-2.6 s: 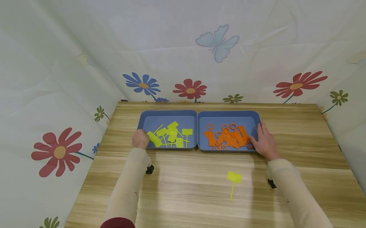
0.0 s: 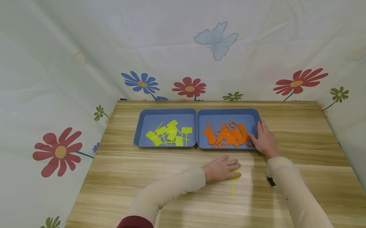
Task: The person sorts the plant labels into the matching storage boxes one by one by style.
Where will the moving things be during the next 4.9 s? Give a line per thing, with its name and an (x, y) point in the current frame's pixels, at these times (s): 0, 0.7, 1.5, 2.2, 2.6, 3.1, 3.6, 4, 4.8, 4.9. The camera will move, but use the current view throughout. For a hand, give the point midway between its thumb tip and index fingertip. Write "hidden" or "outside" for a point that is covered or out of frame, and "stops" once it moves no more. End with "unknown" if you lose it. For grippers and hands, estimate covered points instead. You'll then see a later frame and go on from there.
yellow-green T-shaped plant label: (234, 177) (231, 177) (227, 172) (227, 173) (227, 173) (226, 173) (223, 175) (218, 175) (189, 135) (183, 131)
left hand: (230, 174) (225, 173) (223, 170) (222, 172) (222, 171) (222, 171) (218, 168) (213, 166) (182, 130) (176, 126)

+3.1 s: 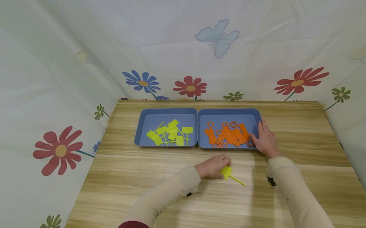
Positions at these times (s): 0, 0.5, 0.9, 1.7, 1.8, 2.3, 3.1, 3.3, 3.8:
yellow-green T-shaped plant label: (227, 173) (224, 174) (219, 175) (190, 134) (184, 130) (166, 127) (164, 132) stops
left hand: (222, 171) (219, 168) (213, 166) (183, 130) (177, 126) (159, 125) (156, 135) (156, 137) (153, 137)

